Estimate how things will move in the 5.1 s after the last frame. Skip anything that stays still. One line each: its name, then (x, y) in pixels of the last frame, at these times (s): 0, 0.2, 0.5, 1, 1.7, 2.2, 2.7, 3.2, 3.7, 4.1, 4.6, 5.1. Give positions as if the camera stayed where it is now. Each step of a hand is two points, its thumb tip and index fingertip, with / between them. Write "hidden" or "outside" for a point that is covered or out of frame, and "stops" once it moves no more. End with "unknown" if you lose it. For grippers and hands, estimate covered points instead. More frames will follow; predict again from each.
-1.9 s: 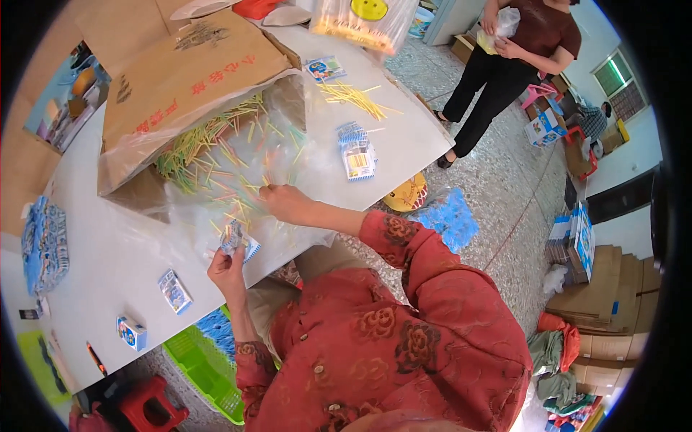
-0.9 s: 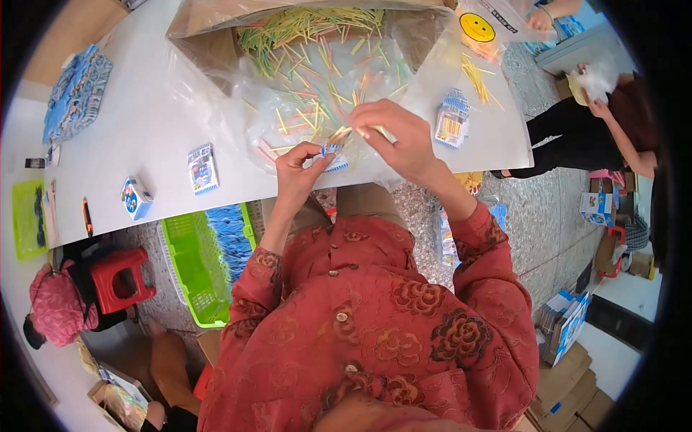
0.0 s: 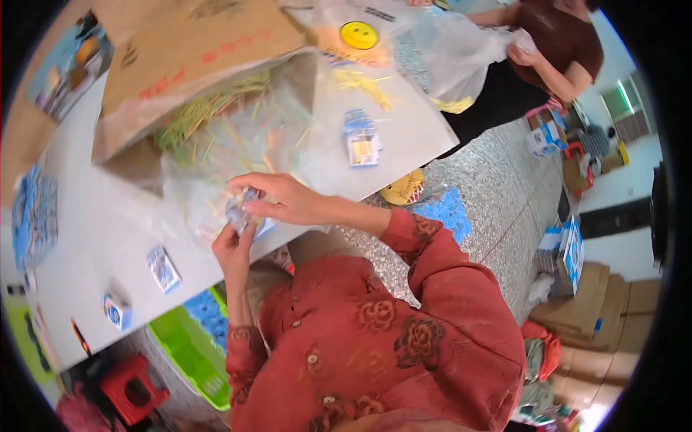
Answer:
blue and white snack packet: (247, 213) (252, 215) (253, 215) (273, 217) (354, 153) (361, 149) stops
bundle of long yellow sticks: (363, 85) (363, 85) (363, 85) (363, 85) (363, 85) (363, 85) (363, 85) (367, 84) (353, 83) (355, 79) (357, 82) (349, 76)
left hand: (249, 227)/(247, 219) (248, 227)/(248, 217) (236, 226)/(238, 222) (259, 225)/(256, 223) (291, 217)/(290, 214) (288, 223)/(286, 208) (291, 215)/(285, 192) stops
right hand: (249, 209)/(235, 190) (259, 214)/(258, 205) (261, 210)/(271, 206) (278, 219)/(273, 211) (347, 161)/(347, 154) (354, 140)/(362, 119) (296, 104)/(292, 96) (332, 88)/(329, 81) (314, 115)/(312, 112) (330, 82)/(329, 81) (333, 93)/(333, 86) (354, 90)/(360, 75)

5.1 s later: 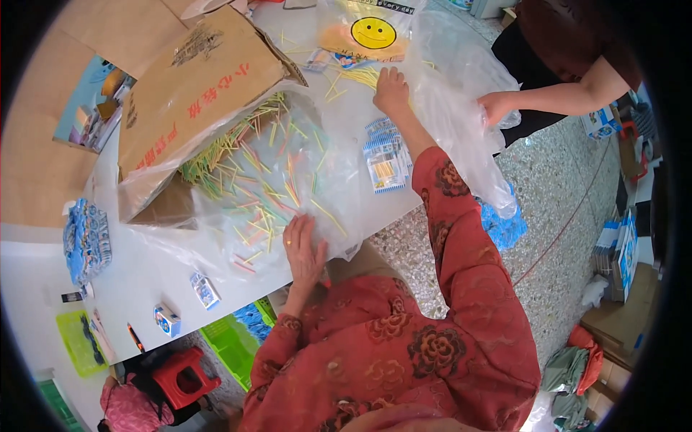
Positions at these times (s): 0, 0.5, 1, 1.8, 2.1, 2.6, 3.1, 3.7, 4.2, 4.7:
bundle of long yellow sticks: (370, 78) (364, 82) (369, 89) (366, 89) (368, 91) (356, 88) (350, 90) (348, 90) (357, 94) (363, 94)
right hand: (379, 92)/(383, 75) (375, 92)/(373, 83) (372, 89)/(370, 81) (398, 103)/(394, 90) (408, 101)/(407, 95) (377, 85)/(374, 81) (353, 109)/(356, 74) (357, 96)/(349, 78) (346, 92)/(344, 89) (356, 94)/(351, 86)

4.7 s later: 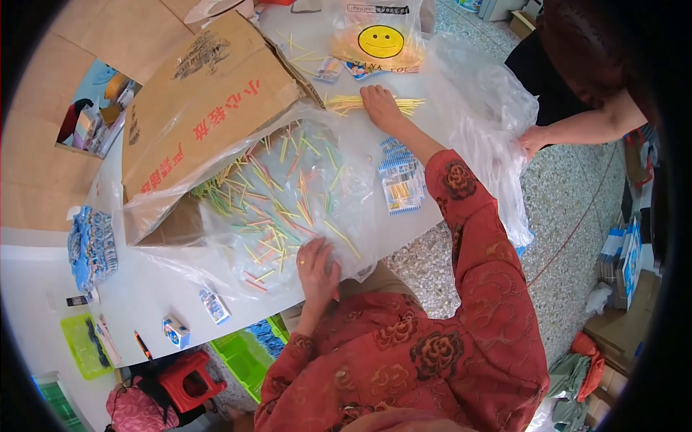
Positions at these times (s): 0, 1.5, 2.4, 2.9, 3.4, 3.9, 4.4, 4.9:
bundle of long yellow sticks: (376, 105) outside outside hidden hidden hidden hidden hidden
few loose long yellow sticks: hidden (343, 113) (343, 113) (343, 113) (343, 113) (332, 112) (365, 102) (365, 102)
right hand: (368, 104)/(364, 96) outside (396, 0)/outside (404, 4)/outside (346, 112)/(334, 92) (319, 119)/(313, 113) (309, 110)/(304, 104) (358, 99)/(353, 91)

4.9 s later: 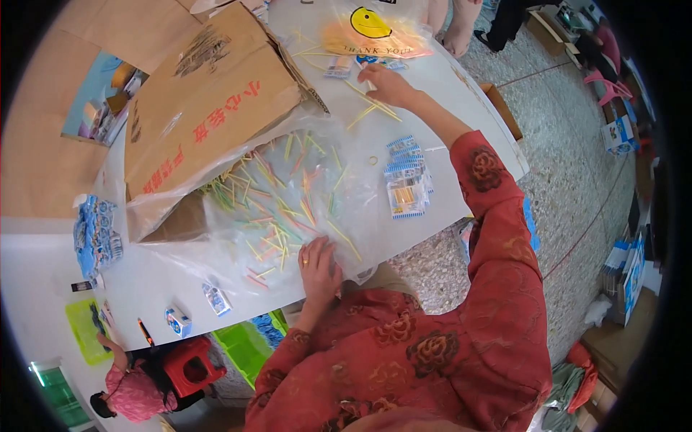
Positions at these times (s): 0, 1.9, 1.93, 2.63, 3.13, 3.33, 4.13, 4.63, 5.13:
blue and white snack packet: (216, 299) (216, 299) (216, 299) (216, 299) (216, 299) (216, 290) (212, 286) (246, 300) (258, 292)
left hand: (332, 266)/(330, 247) (338, 266)/(335, 248) (338, 265)/(336, 247) (344, 251)/(338, 236) (265, 270)/(248, 266) (220, 285)/(205, 290) (209, 290)/(210, 295) (248, 303)/(249, 305) (269, 292)/(270, 293)
right hand: (367, 95)/(363, 86) outside outside (446, 153)/(442, 145) (353, 229)/(340, 231) (329, 247)/(317, 249) (317, 256)/(305, 260) (244, 291)/(240, 279) (259, 293)/(257, 283)

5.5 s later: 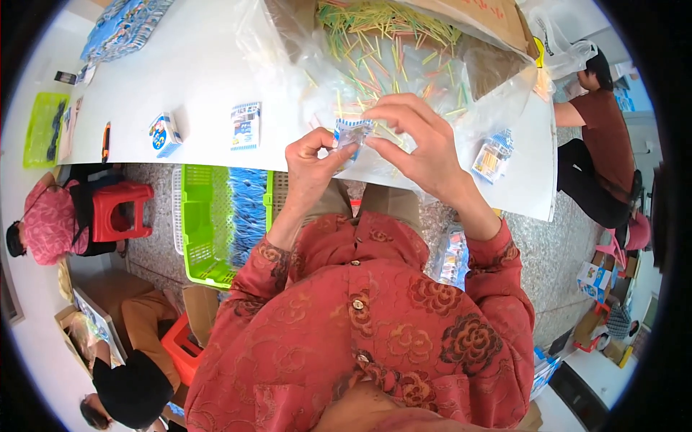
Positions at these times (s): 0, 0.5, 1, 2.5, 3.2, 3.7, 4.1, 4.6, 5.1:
blue and white snack packet: (351, 137) (365, 150) (356, 140) (355, 139) (353, 137) (349, 130) (373, 134) (389, 140) (386, 138)
bunch of short yellow sticks: hidden hidden hidden hidden hidden (403, 106) (425, 101) (441, 110) (431, 123)
left hand: (350, 148)/(343, 150) (355, 157)/(350, 156) (354, 156)/(348, 151) (350, 151)/(344, 150) (352, 151)/(345, 149) (347, 145)/(341, 144) (366, 146)/(358, 144) (377, 150)/(371, 146) (378, 145)/(370, 142)
right hand: (374, 140)/(371, 115) (371, 157)/(367, 144) (361, 150)/(363, 147) (395, 26)/(403, 15) (401, 14)/(404, 5) (394, 108)/(397, 103) (407, 107)/(403, 105) (422, 114)/(417, 110) (413, 127)/(414, 120)

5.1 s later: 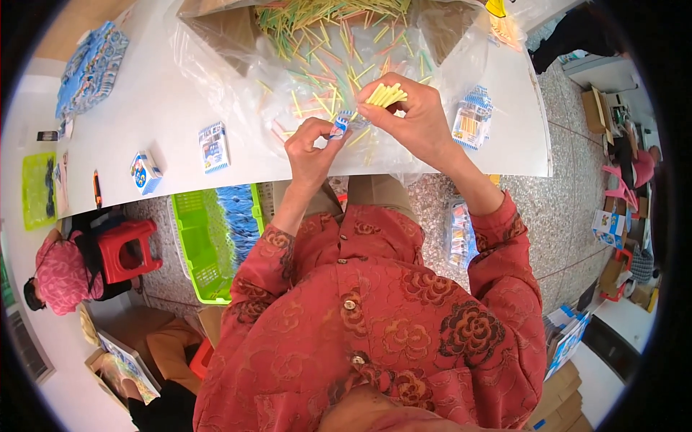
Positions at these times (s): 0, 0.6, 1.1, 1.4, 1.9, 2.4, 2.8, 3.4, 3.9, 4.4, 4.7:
blue and white snack packet: (344, 125) (341, 110) (331, 100) (331, 99) (338, 107) (464, 125) (472, 118) (452, 120) (439, 128) stops
bunch of short yellow sticks: (383, 98) (369, 83) (340, 84) hidden hidden hidden hidden hidden hidden hidden hidden
blue and white snack packet: (213, 147) (213, 147) (213, 147) (213, 147) (213, 147) (213, 147) (216, 136) (222, 143) (203, 140) (310, 147) (319, 138)
left hand: (343, 133)/(333, 133) (349, 120)/(341, 116) (348, 113)/(342, 104) (345, 111)/(345, 97) (329, 107)/(331, 100) (349, 127)/(350, 123) (227, 130)/(213, 121) (209, 140)/(202, 147) (192, 141)/(192, 142) (299, 145)/(299, 142) (314, 152)/(310, 153)
right hand: (364, 107)/(364, 100) (352, 90)/(349, 88) (344, 76)/(327, 75) (345, 72)/(326, 70) (355, 103)/(351, 92) (450, 124)/(450, 117) (469, 111)/(481, 105) (464, 112)/(465, 99) (420, 104)/(416, 93) (323, 138)/(324, 131) (321, 136)/(320, 128)

